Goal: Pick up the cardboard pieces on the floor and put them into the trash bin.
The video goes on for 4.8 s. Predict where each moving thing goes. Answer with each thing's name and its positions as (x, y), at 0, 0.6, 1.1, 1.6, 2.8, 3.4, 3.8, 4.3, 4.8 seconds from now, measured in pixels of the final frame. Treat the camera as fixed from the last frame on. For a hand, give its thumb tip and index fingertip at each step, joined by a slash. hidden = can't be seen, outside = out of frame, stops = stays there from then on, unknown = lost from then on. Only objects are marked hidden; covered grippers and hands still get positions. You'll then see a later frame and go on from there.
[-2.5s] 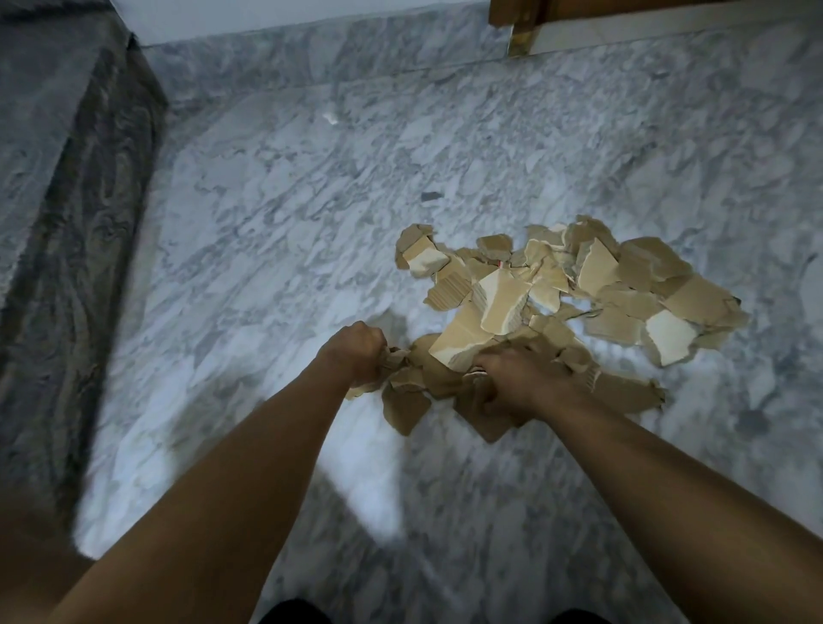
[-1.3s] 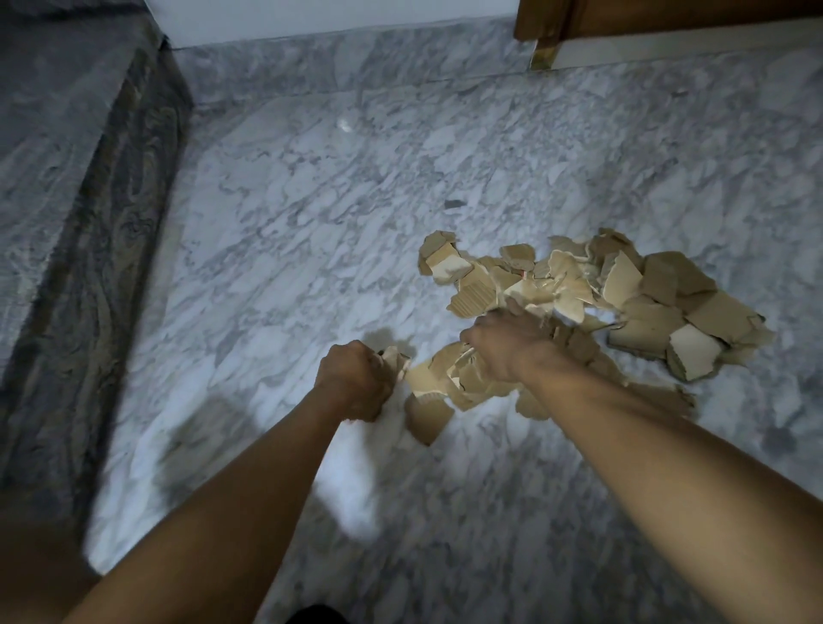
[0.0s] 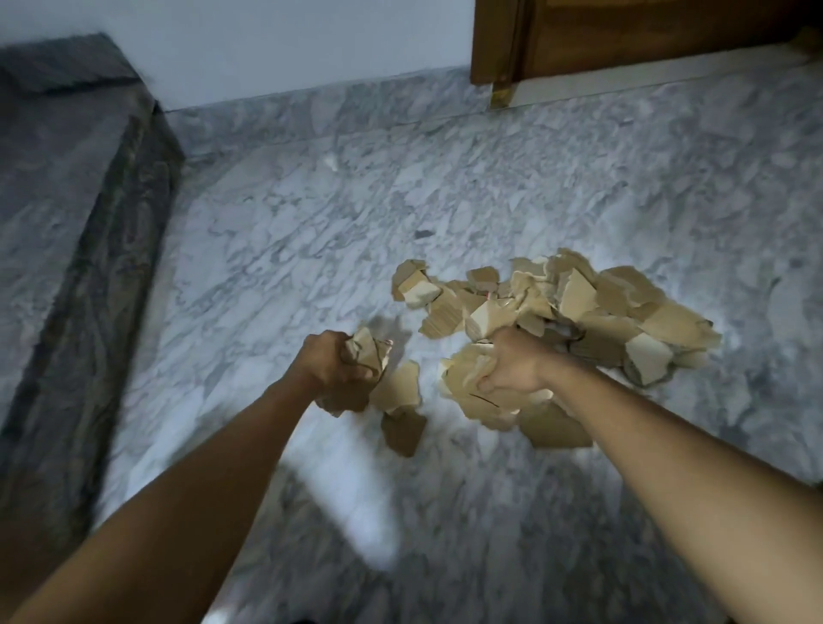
bunch of torn cardboard pieces: (360, 367) (341, 416) (430, 406) (434, 409) outside hidden hidden hidden hidden
bunch of torn cardboard pieces: (482, 383) (407, 412) (489, 357) (524, 379) outside hidden hidden hidden hidden
left hand: (372, 375)/(356, 359) (336, 433)/(334, 408) (435, 423)/(430, 392) (446, 412)/(441, 390) outside unknown
right hand: (475, 392)/(492, 369) (399, 405)/(395, 364) (481, 359)/(480, 329) (519, 373)/(522, 349) outside unknown

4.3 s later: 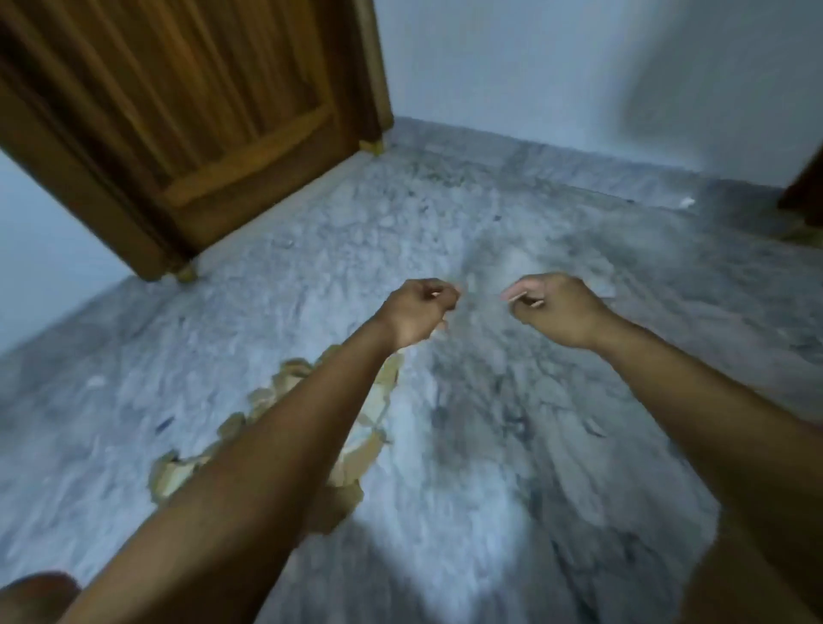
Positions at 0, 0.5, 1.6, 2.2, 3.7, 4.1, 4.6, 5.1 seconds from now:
stack of torn cardboard pieces: (372, 366) (372, 366) (377, 343) (361, 455) (356, 449) (369, 412) (383, 414) (392, 420)
bunch of small cardboard scraps: hidden hidden (296, 378) (310, 476) (262, 412) (291, 449) (322, 456) (320, 428)
left hand: (458, 289)/(461, 299) (265, 389)/(272, 396) (295, 392)/(290, 383) (306, 498)/(296, 480) (275, 426)/(267, 414) (296, 464)/(291, 453) (321, 476)/(318, 435) (330, 437)/(316, 419)
right hand: (511, 309)/(506, 307) (329, 407)/(331, 398) (362, 354)/(383, 338) (357, 476)/(363, 445) (348, 472)/(353, 439) (344, 427)/(369, 392) (374, 429)/(373, 413) (387, 424)/(391, 407)

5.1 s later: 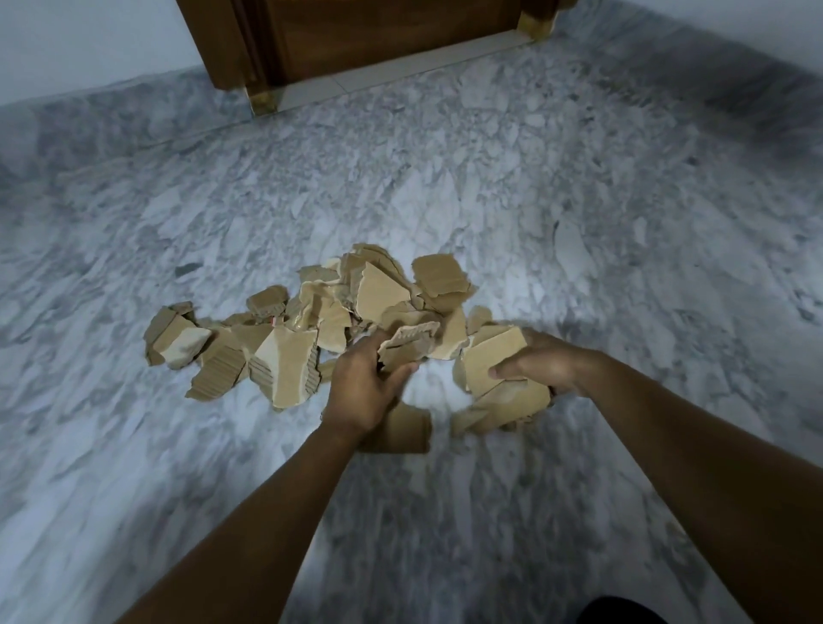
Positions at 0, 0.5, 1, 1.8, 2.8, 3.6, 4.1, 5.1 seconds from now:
stack of torn cardboard pieces: (499, 373) (502, 347) (487, 361) (484, 381) (426, 363) (493, 336) (447, 325) (459, 358)
bunch of small cardboard scraps: (406, 345) (351, 363) (372, 415) (308, 382) (313, 411) (383, 371) (351, 380) (393, 360)
left hand: (417, 363)/(402, 330) (336, 393)/(338, 369) (352, 442)/(360, 390) (293, 418)/(299, 390) (298, 441)/(298, 405) (371, 403)/(368, 356) (340, 408)/(334, 363) (385, 388)/(394, 333)
right hand: (496, 376)/(499, 355) (494, 349)/(511, 344) (458, 367)/(497, 348) (461, 395)/(474, 365) (413, 399)/(407, 327) (495, 365)/(481, 306) (435, 351)/(439, 314) (461, 372)/(454, 349)

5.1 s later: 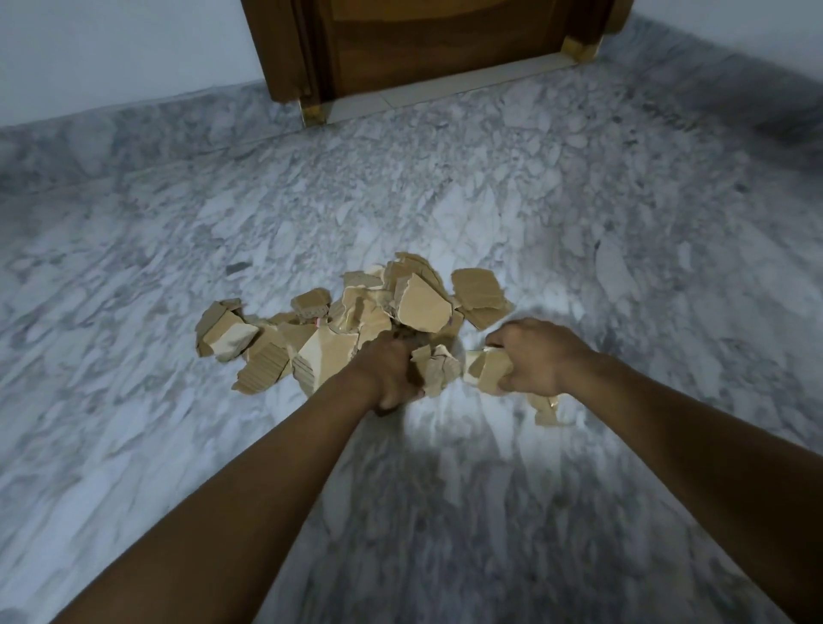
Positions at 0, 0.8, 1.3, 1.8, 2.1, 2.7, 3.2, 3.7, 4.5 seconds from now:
stack of torn cardboard pieces: (499, 371) (470, 304) (523, 311) (448, 374) (452, 381) (456, 380) (477, 367) (439, 324) (467, 332)
bunch of small cardboard scraps: (432, 368) (441, 371) (444, 372) (268, 327) (259, 333) (254, 310) (350, 352) (348, 352) (306, 336)
left hand: (424, 395)/(434, 341) (437, 389)/(445, 331) (441, 390)/(438, 346) (269, 352)/(247, 322) (266, 350)/(247, 325) (248, 329)/(214, 277) (352, 371)/(325, 334) (346, 370)/(331, 318) (301, 362)/(304, 337)
right hand: (501, 384)/(494, 361) (458, 296)/(483, 269) (505, 305)/(524, 272) (438, 398)/(423, 353) (442, 399)/(430, 351) (442, 402)/(438, 357) (446, 391)/(456, 352) (399, 327)/(422, 303) (435, 329)/(442, 303)

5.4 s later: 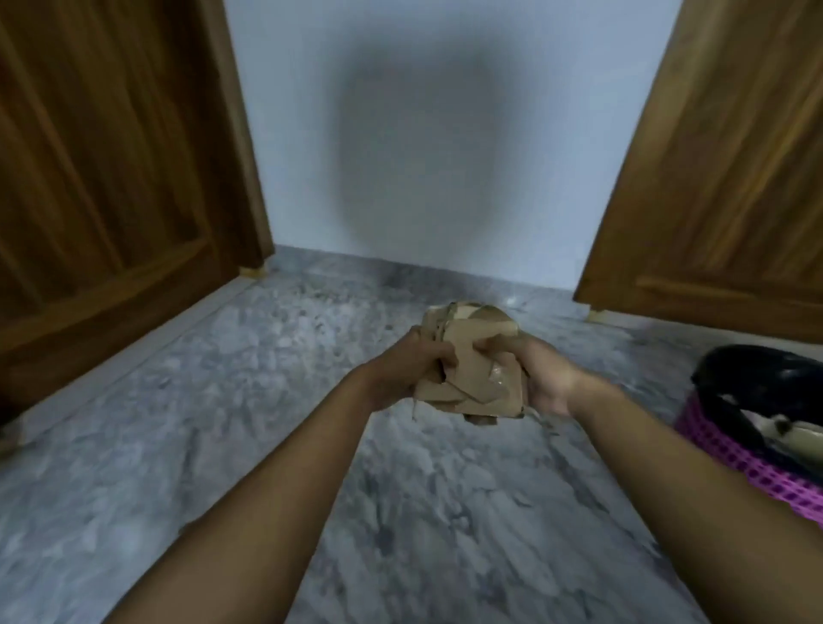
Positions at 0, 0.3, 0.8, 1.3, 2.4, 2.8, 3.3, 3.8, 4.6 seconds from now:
stack of torn cardboard pieces: (473, 362) (688, 339) (786, 417) (786, 417) hidden hidden hidden hidden hidden
bunch of small cardboard scraps: (440, 360) (711, 326) outside hidden hidden hidden hidden hidden hidden
left hand: (456, 361)/(463, 358) (730, 340)/(716, 310) outside/(822, 351) (564, 349)/(557, 344) outside outside outside outside outside
right hand: (480, 344)/(466, 346) (762, 319)/(749, 299) outside (591, 370)/(585, 367) outside outside outside outside outside

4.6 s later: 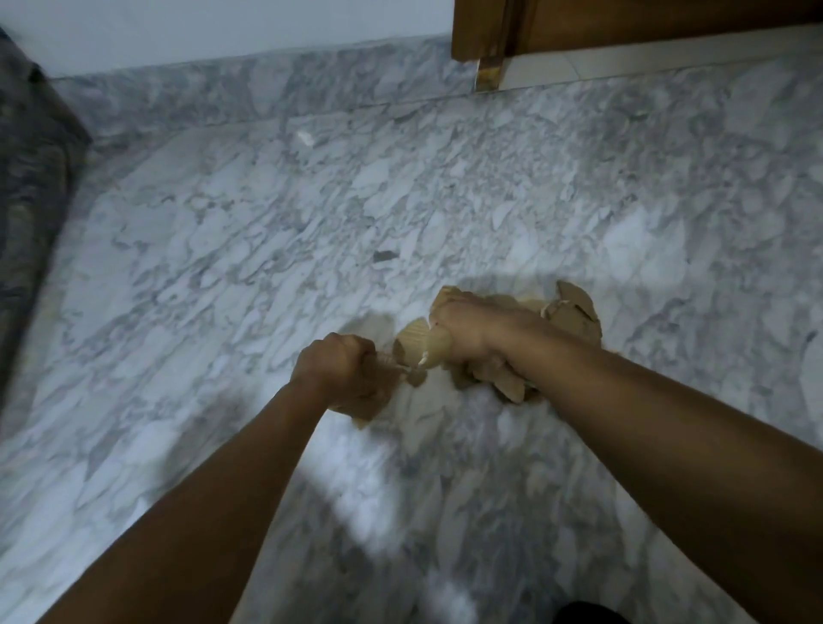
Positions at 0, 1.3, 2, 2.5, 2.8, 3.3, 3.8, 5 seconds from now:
handful of brown cardboard scraps: (369, 390) (420, 404) (394, 423) (403, 417) (400, 383) (498, 311) (505, 317) (572, 360)
handful of brown cardboard scraps: (424, 344) (438, 311) (466, 339) (463, 359) (450, 301) (651, 278) (669, 293) (680, 347)
left hand: (380, 388)/(370, 365) (424, 406)/(420, 375) (399, 429)/(416, 373) (400, 412)/(403, 388) (394, 389)/(394, 365) (482, 319)/(477, 304) (510, 325)/(501, 300) (592, 391)/(577, 342)
right hand: (430, 369)/(442, 349) (439, 320)/(442, 297) (480, 370)/(479, 349) (463, 366)/(459, 342) (440, 321)/(444, 293) (632, 282)/(652, 272) (676, 288)/(681, 310) (684, 349)/(690, 354)

